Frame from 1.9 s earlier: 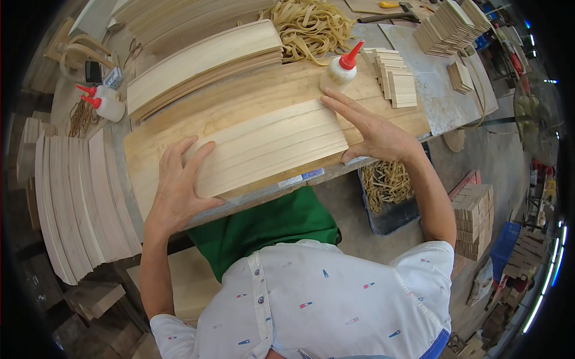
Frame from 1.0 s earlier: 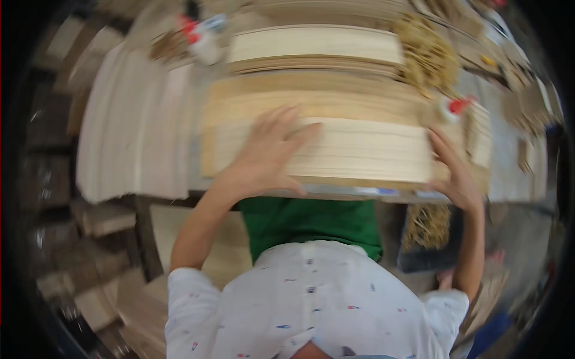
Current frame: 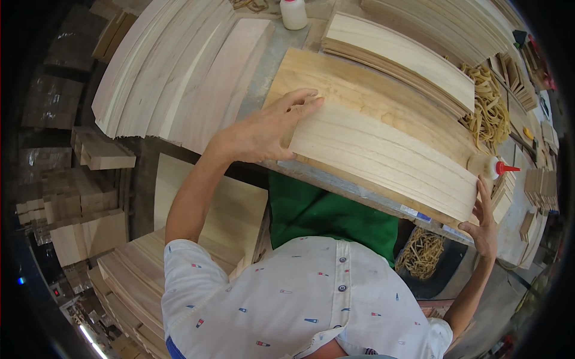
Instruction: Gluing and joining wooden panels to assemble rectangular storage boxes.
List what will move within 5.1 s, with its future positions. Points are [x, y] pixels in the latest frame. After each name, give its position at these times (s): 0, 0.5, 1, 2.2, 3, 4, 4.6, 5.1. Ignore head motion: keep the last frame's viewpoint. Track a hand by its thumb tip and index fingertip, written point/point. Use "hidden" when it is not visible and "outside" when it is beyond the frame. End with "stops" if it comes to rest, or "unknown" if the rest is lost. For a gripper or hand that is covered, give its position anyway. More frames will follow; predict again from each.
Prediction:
long rectangular wooden box: [388, 160] [387, 154] [377, 164] [391, 151] [382, 149] [401, 154] [400, 148] [400, 148]
tan rubber band: hidden hidden hidden hidden hidden hidden [501, 86] [440, 133]
left hand: [290, 157]/[322, 100] [301, 121]/[297, 96] [285, 117]/[290, 113] [302, 147]/[299, 84] unknown
right hand: [459, 234]/[480, 180] [479, 198]/[477, 187] [471, 194]/[461, 185] [456, 215]/[475, 167] [472, 212]/[478, 173] [486, 109]/[484, 106] [505, 89]/[505, 88] [455, 126]/[458, 122]

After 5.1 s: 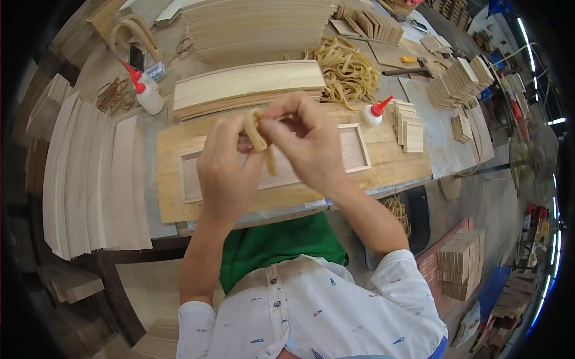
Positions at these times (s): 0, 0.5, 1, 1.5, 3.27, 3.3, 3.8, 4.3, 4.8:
tan rubber band: [258, 136] [269, 169] [247, 199] [264, 161] hidden hidden hidden hidden hidden
left hand: [260, 139]/[250, 117] [252, 185]/[247, 174] [203, 225]/[205, 189] [179, 183]/[172, 158] [173, 152]/[180, 148] [175, 154]/[179, 149] [183, 171]/[178, 149] [201, 209]/[194, 149] [199, 208]/[195, 149]
right hand: [266, 121]/[269, 116] [270, 175]/[273, 161] [309, 178]/[297, 164] [382, 139]/[378, 123] [369, 128]/[358, 125] [369, 129]/[359, 126] [360, 138]/[361, 127] [358, 182]/[347, 124] [361, 177]/[344, 124]

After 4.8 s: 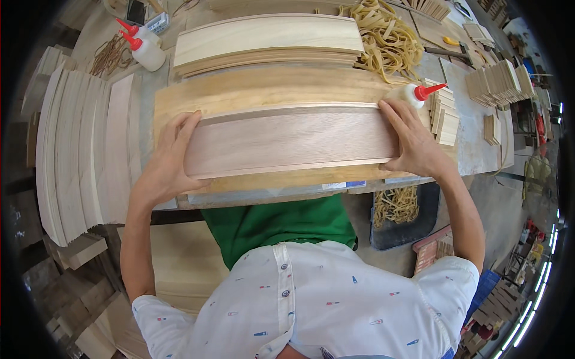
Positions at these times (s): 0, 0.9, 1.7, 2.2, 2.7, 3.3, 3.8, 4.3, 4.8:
long rectangular wooden box: [292, 139] [293, 155] [291, 133] [283, 143] [287, 140] [293, 148] [296, 142] stops
tan rubber band: hidden hidden hidden hidden hidden hidden hidden [399, 26] [302, 172]
left hand: [200, 182]/[197, 113] [162, 159]/[168, 136] [187, 181]/[164, 115] [199, 191]/[177, 121] [203, 186]/[183, 121] [212, 194]/[187, 128] [179, 189]/[150, 147] [162, 173]/[152, 149] [267, 169]/[279, 134]
right hand: [389, 165]/[383, 102] [420, 150]/[398, 140] [396, 170]/[405, 103] [380, 149]/[364, 125] [311, 139]/[289, 133] [330, 87]/[323, 75] [376, 36]/[375, 33] [401, 9]/[395, 5] [341, 167]/[319, 146]

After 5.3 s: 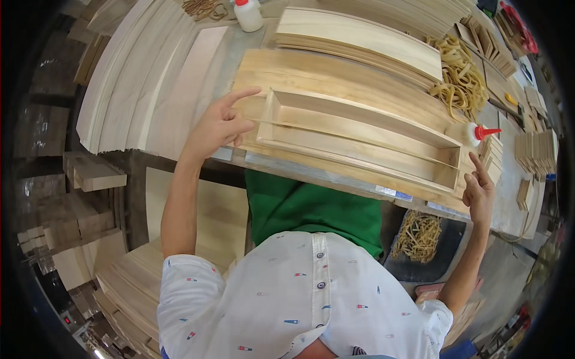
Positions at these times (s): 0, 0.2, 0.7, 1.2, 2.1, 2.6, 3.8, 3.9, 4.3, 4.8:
long rectangular wooden box: [361, 139] [361, 139] [359, 140] [360, 140] [358, 140] [342, 125] [396, 151] [396, 151] [394, 151] [387, 148]
left hand: [250, 124]/[257, 93] [258, 116]/[265, 87] [263, 86]/[273, 85] [261, 91]/[267, 86] [276, 111]/[270, 88] [281, 110]/[277, 87] [325, 123]/[324, 82] [376, 146]/[384, 106] [409, 152]/[422, 129] [431, 203]/[453, 187]
right hand: [467, 174]/[470, 155] [463, 164]/[463, 146] [462, 151]/[455, 149] [459, 156]/[453, 149] [441, 122]/[436, 113] [288, 94]/[298, 96] [464, 165]/[457, 166] [455, 156]/[450, 160] [450, 155]/[446, 153] [453, 152]/[443, 145]

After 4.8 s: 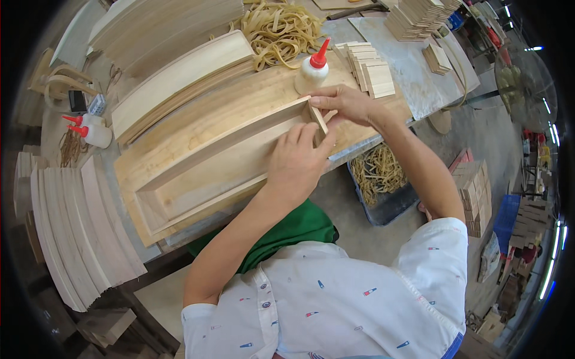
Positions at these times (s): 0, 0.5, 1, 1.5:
long rectangular wooden box: [234, 163] [235, 163] [229, 170] [224, 170]
left hand: [325, 162]/[331, 133] [319, 154]/[309, 99] [302, 174]/[287, 103] [172, 233]/[143, 179]
right hand: [311, 101]/[303, 101] [330, 96]/[319, 82] [327, 151]/[311, 88] [332, 147]/[292, 97]

